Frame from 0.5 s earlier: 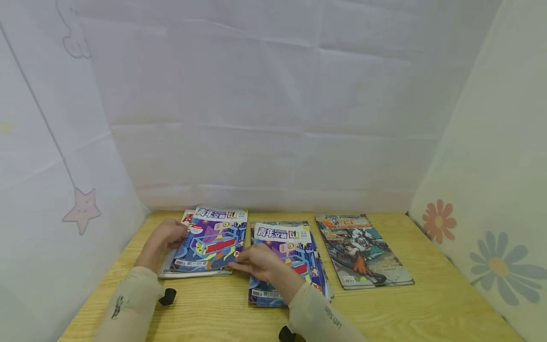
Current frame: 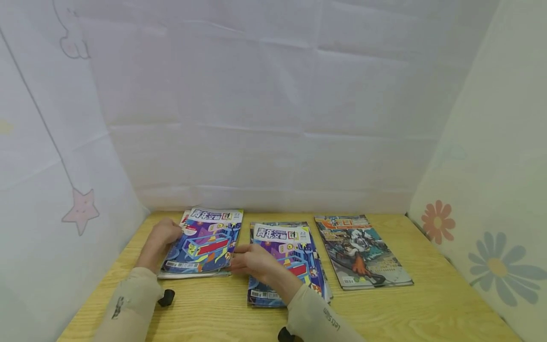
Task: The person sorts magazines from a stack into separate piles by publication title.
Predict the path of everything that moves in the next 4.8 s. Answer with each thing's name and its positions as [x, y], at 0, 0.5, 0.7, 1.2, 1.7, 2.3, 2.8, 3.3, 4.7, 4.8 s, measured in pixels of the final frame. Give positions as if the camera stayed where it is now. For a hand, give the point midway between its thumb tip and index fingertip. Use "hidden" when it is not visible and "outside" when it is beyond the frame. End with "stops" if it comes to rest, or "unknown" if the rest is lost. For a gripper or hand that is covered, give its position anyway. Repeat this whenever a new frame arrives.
purple-blue illustrated magazine: [285, 260] [285, 260] [285, 260] [285, 260] [285, 260] [285, 260] [285, 260] [286, 262] [278, 243] [277, 242]
left hand: [170, 235] [163, 237] [164, 238] [166, 238] [171, 232] [214, 227] [239, 245] [246, 261] [249, 226] [248, 224]
right hand: [225, 255] [219, 255] [220, 255] [224, 254] [247, 249] [287, 249] [301, 249] [300, 255] [298, 235] [297, 235]

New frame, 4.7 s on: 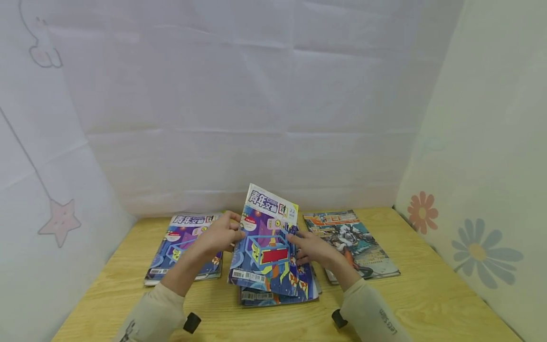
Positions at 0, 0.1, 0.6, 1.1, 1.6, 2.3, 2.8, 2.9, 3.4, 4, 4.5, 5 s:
purple-blue illustrated magazine: [266, 242] [265, 241] [267, 221] [261, 214] [247, 230] [206, 246] [195, 241] [196, 241] [195, 241] [191, 242] stops
left hand: [236, 227] [235, 225] [228, 213] [221, 208] [211, 226] [173, 237] [162, 234] [162, 233] [162, 232] [157, 233] [153, 235] [167, 224]
right hand: [286, 234] [286, 234] [290, 218] [285, 225] [266, 237] [228, 252] [222, 253] [222, 255] [222, 257] [219, 254] [218, 248] [234, 228]

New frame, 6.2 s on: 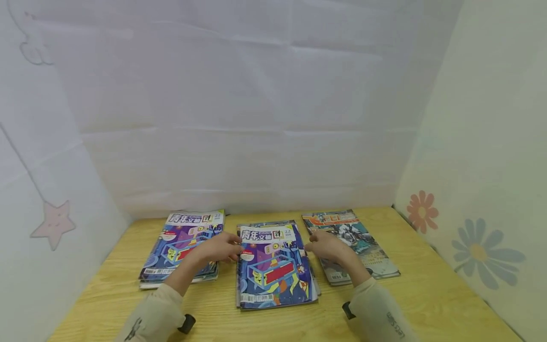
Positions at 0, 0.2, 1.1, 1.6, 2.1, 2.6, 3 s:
purple-blue illustrated magazine: [274, 264] [274, 264] [275, 262] [277, 257] [273, 238] [266, 215] [264, 210]
left hand: [235, 246] [237, 247] [243, 247] [245, 239] [243, 220] [231, 201] [226, 197]
right hand: [299, 244] [305, 247] [301, 256] [299, 259] [290, 247] [286, 224] [288, 218]

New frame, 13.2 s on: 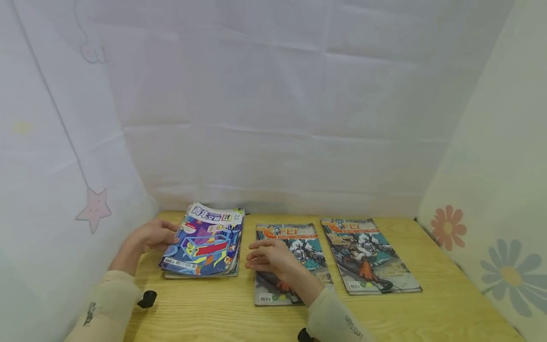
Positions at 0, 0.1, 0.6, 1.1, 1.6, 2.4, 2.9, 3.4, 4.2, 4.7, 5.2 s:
comic magazine with orange title: [292, 262] [292, 262] [292, 262] [292, 262] [292, 262] [292, 262] [296, 262] [290, 248] [297, 239] [340, 252] [360, 256]
left hand: [171, 235] [171, 235] [181, 222] [229, 230] [247, 251] [251, 253] [257, 250] [254, 237] [258, 237] [299, 252] [321, 255]
right hand: [244, 248] [253, 248] [292, 227] [301, 246] [315, 253] [312, 264] [314, 262] [304, 239] [323, 236] [361, 245] [379, 252]

